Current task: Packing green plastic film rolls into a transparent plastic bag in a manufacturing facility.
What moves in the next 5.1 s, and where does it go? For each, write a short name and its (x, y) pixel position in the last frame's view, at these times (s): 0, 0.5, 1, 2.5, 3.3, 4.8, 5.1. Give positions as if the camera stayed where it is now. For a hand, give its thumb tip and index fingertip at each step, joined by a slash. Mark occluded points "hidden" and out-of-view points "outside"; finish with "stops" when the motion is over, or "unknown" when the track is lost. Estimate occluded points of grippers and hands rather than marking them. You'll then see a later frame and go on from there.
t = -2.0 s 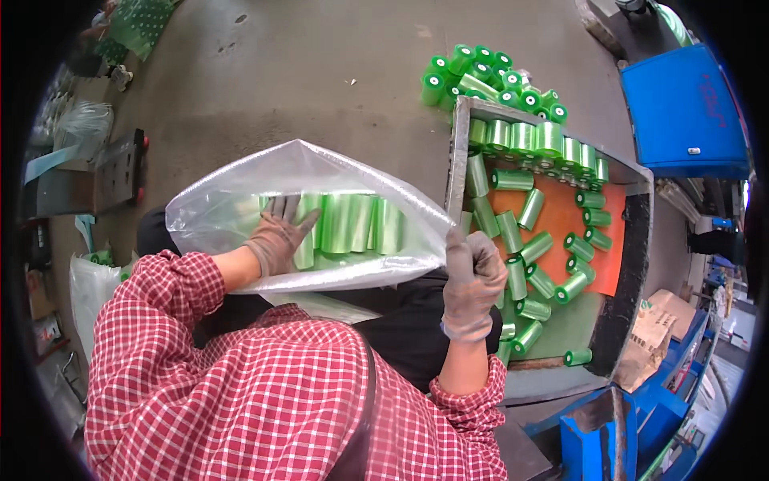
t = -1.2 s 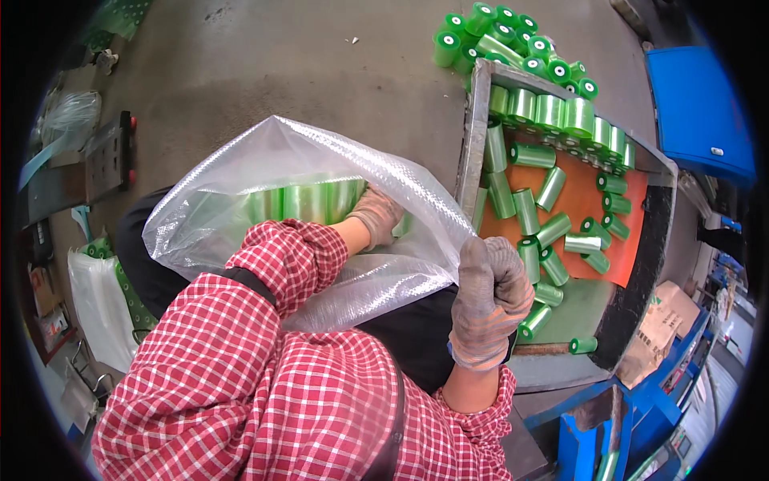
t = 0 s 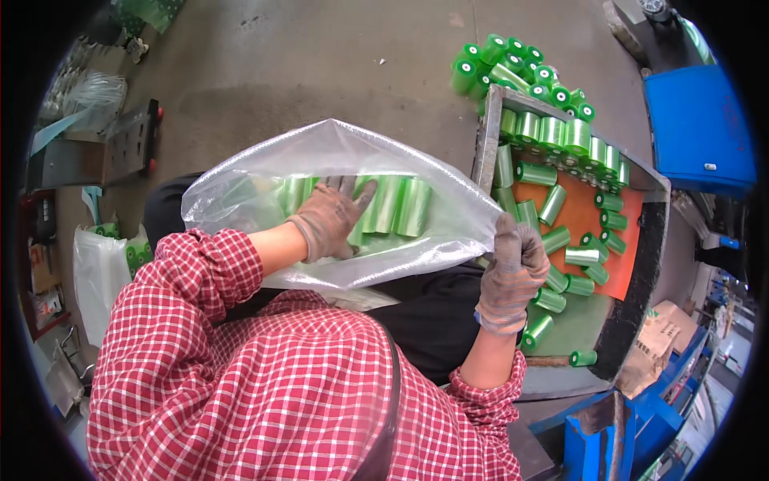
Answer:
transparent plastic bag: (342, 207) (337, 203) (312, 185) (344, 205) (376, 183) (319, 222) (319, 222)
green film roll: (526, 127) (526, 127) (526, 127) (525, 112) (563, 322) hidden hidden
green film roll: hidden hidden (484, 299) (484, 299) hidden (494, 300) (647, 291)
left hand: (350, 254)/(367, 179) (378, 240)/(391, 196) (176, 205)/(188, 162) (235, 169)/(230, 123) (379, 290)/(394, 243) (470, 143)/(472, 76) (610, 279)/(611, 231)
right hand: (503, 219)/(500, 248) (443, 207)/(453, 222) (578, 211)/(583, 198) (504, 136)/(517, 139) (584, 312)/(551, 258) (465, 292)/(468, 294) (518, 269)/(541, 257)

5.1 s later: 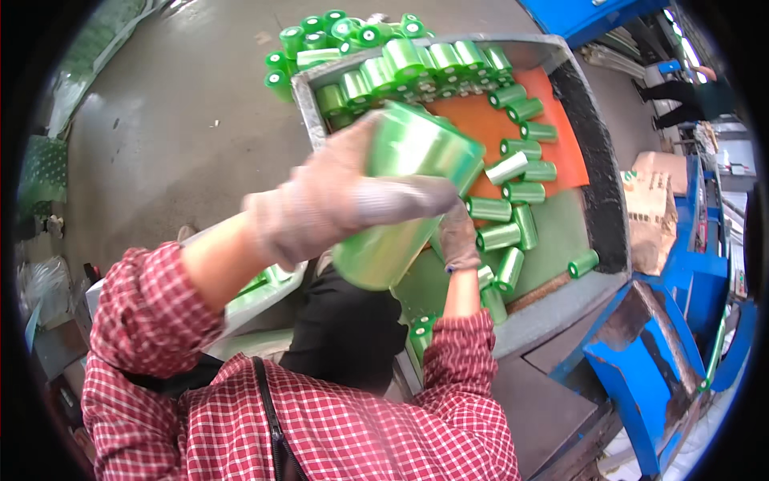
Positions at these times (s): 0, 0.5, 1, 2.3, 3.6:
transparent plastic bag: (246, 295) (246, 295) (249, 255) (224, 289) (196, 287)
green film roll: (402, 195) (220, 296) hidden hidden hidden
green film roll: (438, 234) (430, 230) (240, 261) hidden hidden
green film roll: (417, 166) (417, 166) (417, 166) (446, 245) hidden
green film roll: (385, 170) (385, 170) (385, 170) (385, 170) (427, 216)
left hand: (428, 196)/(423, 127) (219, 261)/(197, 249) (218, 381)/(219, 374) (264, 362)/(287, 334) (161, 380)/(149, 322)
right hand: (428, 222)/(445, 195) (406, 239)/(419, 237) (182, 270)/(230, 261) (497, 230)/(406, 189) (395, 184)/(402, 183)

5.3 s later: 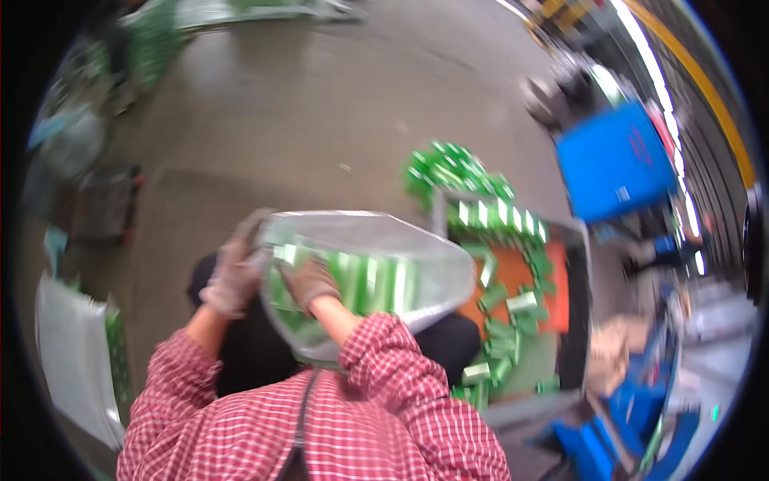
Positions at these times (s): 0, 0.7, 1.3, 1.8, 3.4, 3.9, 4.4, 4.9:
transparent plastic bag: (361, 279) (348, 289) (348, 289) (357, 284) (355, 289) (359, 287) (366, 281) (359, 283)
green film roll: hidden (463, 294) (333, 281) hidden hidden hidden hidden hidden
green film roll: (443, 334) (443, 334) (474, 335) (359, 288) hidden hidden hidden hidden
green film roll: (487, 269) (487, 269) (487, 269) (487, 269) (520, 349) (370, 277) hidden hidden
green film roll: (499, 328) (499, 328) (499, 328) (499, 328) (499, 328) (499, 328) (499, 328) (465, 352)
left hand: (267, 250)/(267, 214) (478, 211)/(465, 208) (349, 299)/(326, 264) (368, 365)/(358, 355) (341, 367)/(336, 344) (330, 346)/(322, 330) (263, 306)/(274, 273) (312, 351)/(322, 323)
right hand: (275, 270)/(307, 262) (480, 288)/(469, 284) (472, 335)/(471, 329) (352, 278)/(373, 265) (541, 346)/(510, 321) (364, 260)/(392, 243) (466, 322)/(472, 316) (474, 363)/(470, 343)

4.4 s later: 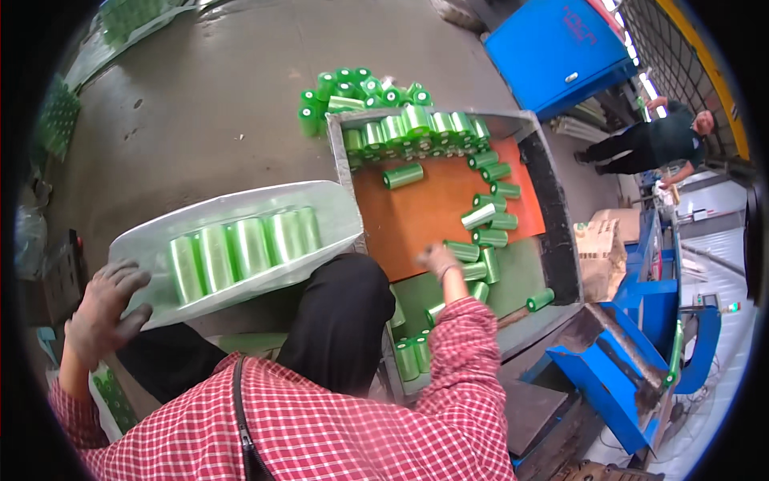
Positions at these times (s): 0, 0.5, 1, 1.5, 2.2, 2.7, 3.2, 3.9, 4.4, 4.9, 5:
transparent plastic bag: (238, 253) (230, 257) (240, 233) (239, 224) (223, 257) (223, 257) (240, 248) (226, 261) stops
green film roll: (461, 251) (424, 290) (327, 198) hidden hidden hidden hidden hidden hidden hidden hidden
green film roll: hidden hidden hidden hidden (445, 307) (432, 272) (245, 250) hidden hidden hidden hidden
green film roll: hidden hidden hidden hidden (499, 219) (499, 219) (499, 219) (499, 219) (499, 219) (489, 225) (488, 232)
left hand: (143, 318)/(140, 281) (198, 350)/(195, 318) (147, 279)/(149, 246) (134, 252)/(129, 221) (96, 249)/(97, 214) (213, 322)/(203, 267) (262, 352)/(271, 337) (332, 346)/(347, 307) (377, 320)/(401, 318) (398, 274)/(412, 274) (397, 277)/(413, 276)
right hand: (413, 255)/(421, 246) (428, 305)/(421, 280) (285, 218)/(331, 181) (170, 238)/(190, 222) (438, 303)/(442, 317) (446, 276)/(422, 270) (225, 246)/(275, 220) (373, 216)/(388, 200) (499, 226)/(508, 228) (496, 221)/(497, 220) (490, 224)/(495, 229)

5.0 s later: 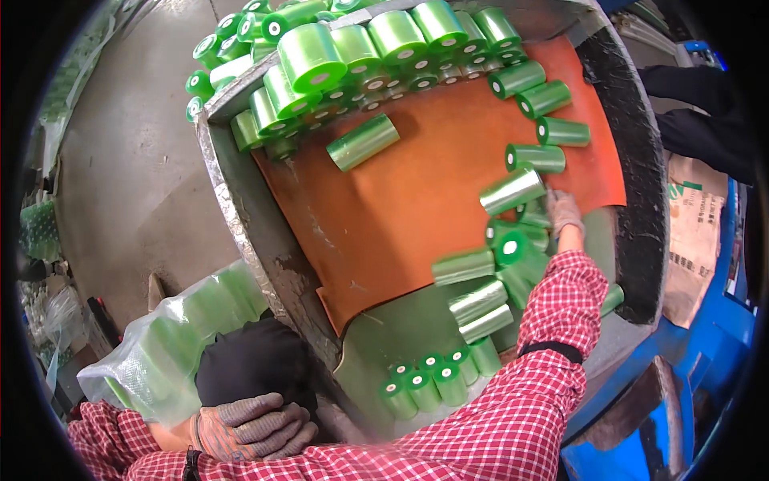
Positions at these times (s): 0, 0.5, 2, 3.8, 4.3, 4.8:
transparent plastic bag: (171, 340) (171, 340) (171, 340) (159, 368) (129, 405) (129, 405)
green film roll: (537, 214) (437, 220) hidden hidden hidden hidden
green film roll: hidden hidden hidden (176, 362) (150, 380) hidden
green film roll: hidden hidden hidden hidden (403, 211) (210, 226)
left hand: (277, 433)/(307, 427) (272, 456)/(306, 441) (279, 435)/(301, 432) (207, 447)/(207, 436) (106, 426)/(93, 399) (179, 303)/(154, 194)
right hand: (545, 190)/(553, 193) (501, 241)/(530, 240) (513, 145)/(518, 166) (168, 324)/(178, 305) (375, 211)/(454, 179) (245, 230)/(283, 136)

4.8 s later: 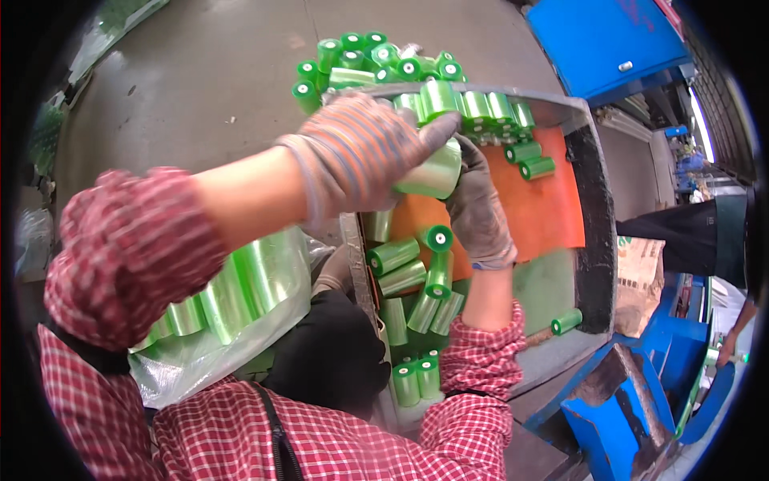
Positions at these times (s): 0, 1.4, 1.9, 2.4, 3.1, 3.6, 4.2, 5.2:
transparent plastic bag: (228, 319) (199, 288) (211, 292) (211, 292) (168, 292) (129, 348) (159, 294) (180, 302)
left hand: (372, 204)/(421, 126) (230, 326)/(220, 241) (225, 335)/(218, 252) (125, 297)/(96, 258) (90, 261)/(95, 257) unknown
right hand: (450, 178)/(463, 145) (261, 283)/(273, 258) (351, 303)/(355, 279) (400, 282)/(400, 259) (314, 202)/(329, 230) (526, 278)/(445, 304) (148, 331)/(178, 303) (444, 279)/(462, 289)

